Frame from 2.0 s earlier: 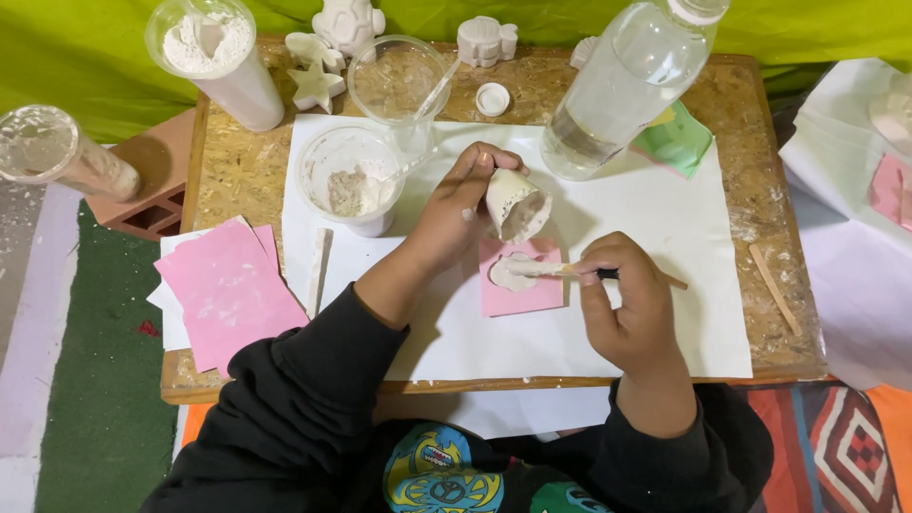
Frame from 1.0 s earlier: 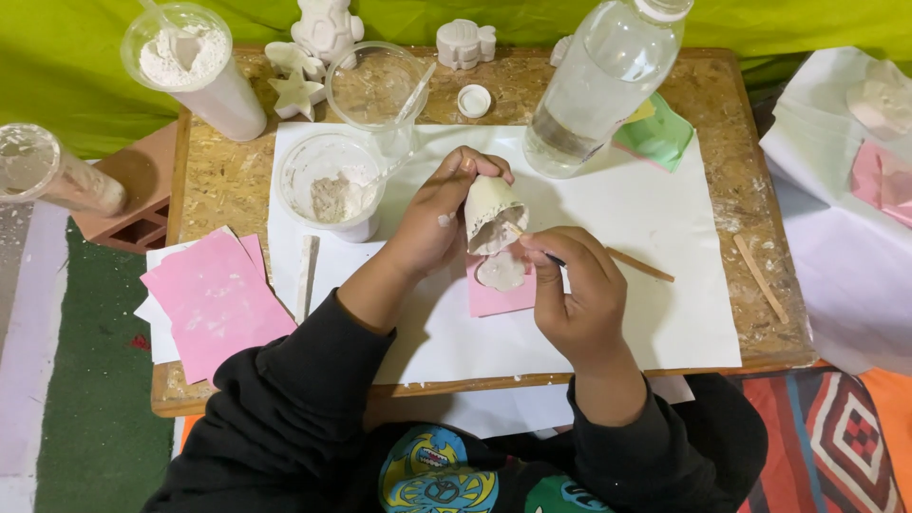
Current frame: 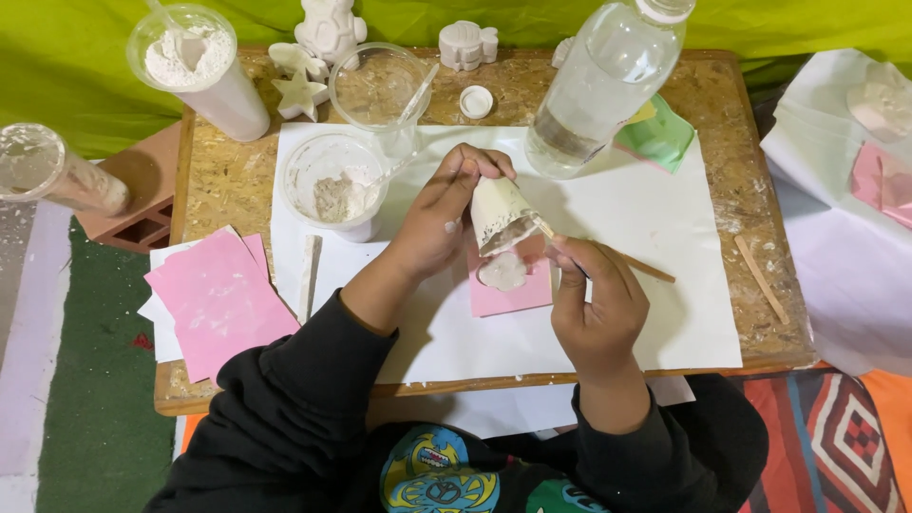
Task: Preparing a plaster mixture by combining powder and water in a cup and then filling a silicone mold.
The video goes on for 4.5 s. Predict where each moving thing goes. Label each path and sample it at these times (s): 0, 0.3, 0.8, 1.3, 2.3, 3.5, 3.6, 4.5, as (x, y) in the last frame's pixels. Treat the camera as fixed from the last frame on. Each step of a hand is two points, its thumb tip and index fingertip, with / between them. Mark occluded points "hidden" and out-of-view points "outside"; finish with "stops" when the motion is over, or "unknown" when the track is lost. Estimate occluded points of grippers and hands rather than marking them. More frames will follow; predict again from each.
small plaster-coated plastic cup: (502, 215) (499, 217) (503, 216) (498, 208) (488, 194) stops
wooden stick with black tip: (550, 234) (528, 253) (540, 244) (538, 262) (549, 271) (559, 273) (563, 275) (561, 281)
left hand: (472, 160)/(493, 175) (470, 161)/(491, 177) (469, 161)/(487, 171) (464, 160)/(477, 158) (446, 151)/(460, 150) stops
right hand: (571, 252)/(557, 243) (541, 263)/(528, 256) (559, 267)/(549, 256) (555, 278)/(540, 261) (587, 282)/(571, 281) (590, 287)/(590, 279) (593, 291)/(590, 283) (594, 291)/(584, 289)

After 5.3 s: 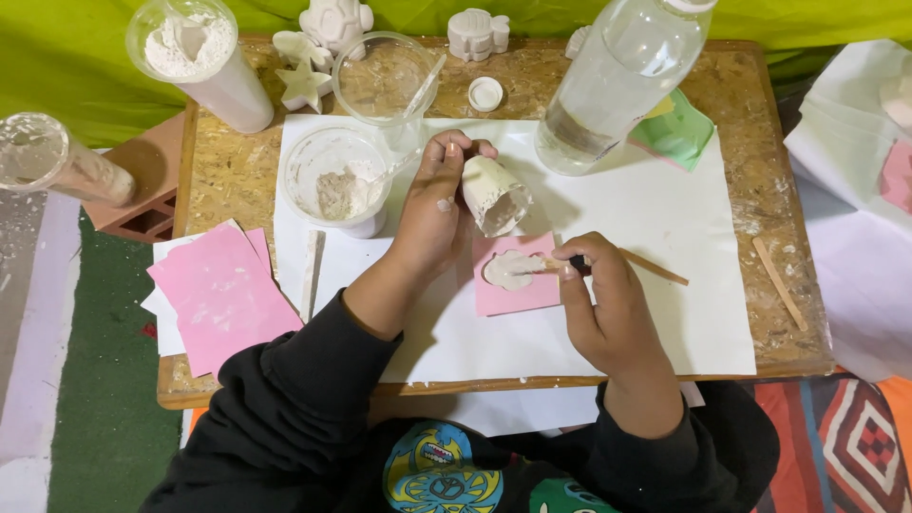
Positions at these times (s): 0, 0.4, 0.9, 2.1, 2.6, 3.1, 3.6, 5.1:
wooden stick with black tip: (546, 264) (559, 259) (553, 259) (575, 253) (575, 255) (578, 253) (580, 256) (586, 249)
left hand: (449, 148)/(464, 145) (450, 148)/(465, 146) (451, 149)/(465, 148) (450, 148)/(464, 147) (450, 149)/(464, 147) (450, 149)/(464, 147) (449, 148)/(463, 147) (468, 161)/(485, 163)
right hand: (576, 264)/(559, 256) (600, 255)/(581, 248) (584, 257)/(570, 251) (615, 251)/(605, 248) (613, 254)/(599, 249) (619, 251)/(605, 246) (621, 255)/(607, 249) (636, 240)/(614, 232)

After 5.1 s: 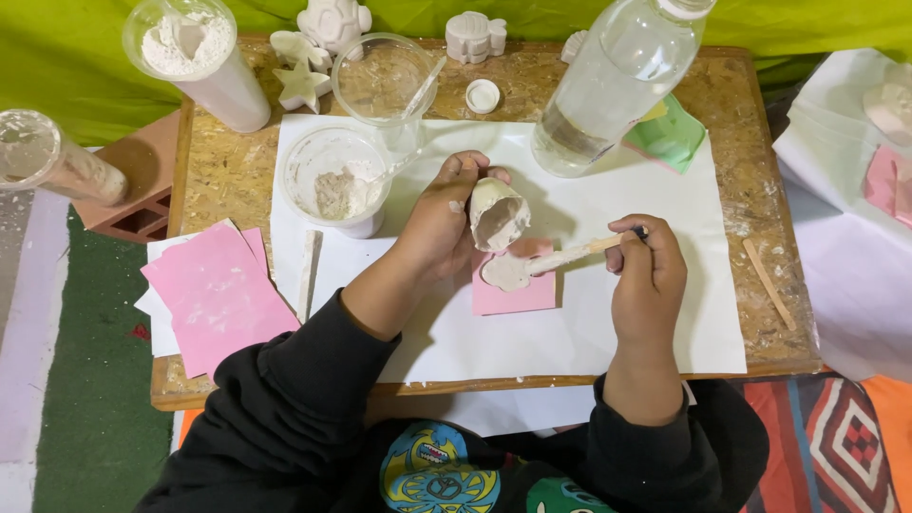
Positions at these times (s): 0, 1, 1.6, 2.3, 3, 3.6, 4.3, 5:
small plaster-coated plastic cup: (497, 215) (507, 216) (512, 219) (486, 200) (500, 203) (488, 195) (484, 175) (491, 186)
wooden stick with black tip: (584, 249) (546, 242) (555, 252) (521, 251) (509, 261) (537, 253) (628, 250) (572, 276)
left hand: (468, 163)/(485, 164) (474, 164)/(491, 164) (482, 164)/(499, 163) (450, 145)/(464, 142) (445, 155)/(467, 151) (434, 150)/(452, 142) (440, 144)/(472, 147) (507, 214)/(500, 158)
right hand: (633, 240)/(612, 233) (552, 256)/(562, 249) (577, 261)/(574, 265) (539, 268)/(533, 262) (531, 279)/(522, 277) (563, 278)/(564, 291) (659, 284)/(654, 285) (611, 292)/(608, 286)

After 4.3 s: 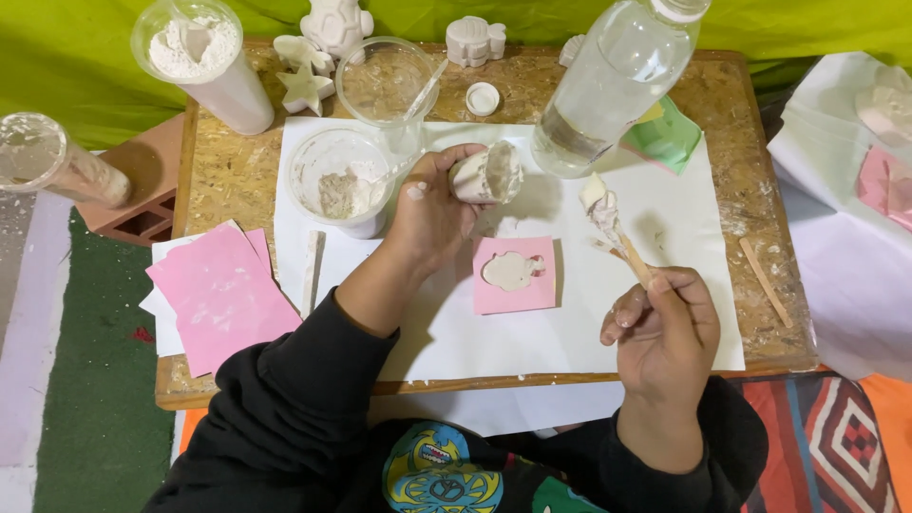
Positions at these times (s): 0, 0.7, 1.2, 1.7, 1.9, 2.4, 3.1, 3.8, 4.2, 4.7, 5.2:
wooden stick with black tip: (628, 249) (574, 275) (565, 278) (554, 269) (552, 265) (533, 240) (529, 236) (528, 232) (534, 235) (534, 231) (526, 229)
thin wooden stick with plaster tip: (616, 252) (616, 252) (616, 252) (616, 252) (616, 252) (630, 261) (585, 262) (570, 268) (572, 266) (560, 273) (579, 269)
left hand: (444, 146)/(475, 149) (509, 214)/(502, 160) (511, 236)/(501, 122) (561, 283)/(563, 261) (555, 271)/(557, 260) (545, 254)/(550, 235) (535, 239)/(542, 224) (533, 233)/(539, 224) (536, 238)/(545, 228) (533, 227)/(536, 217) (531, 221)/(533, 212)
right hand: (660, 282)/(655, 283) (613, 290)/(610, 284) (602, 287)/(597, 280) (573, 270)/(568, 261) (573, 280)/(585, 248) (659, 281)/(656, 269) (610, 267)/(592, 263) (595, 274)/(578, 270) (583, 270)/(575, 269) (574, 275)/(557, 273) (611, 266)/(593, 268)

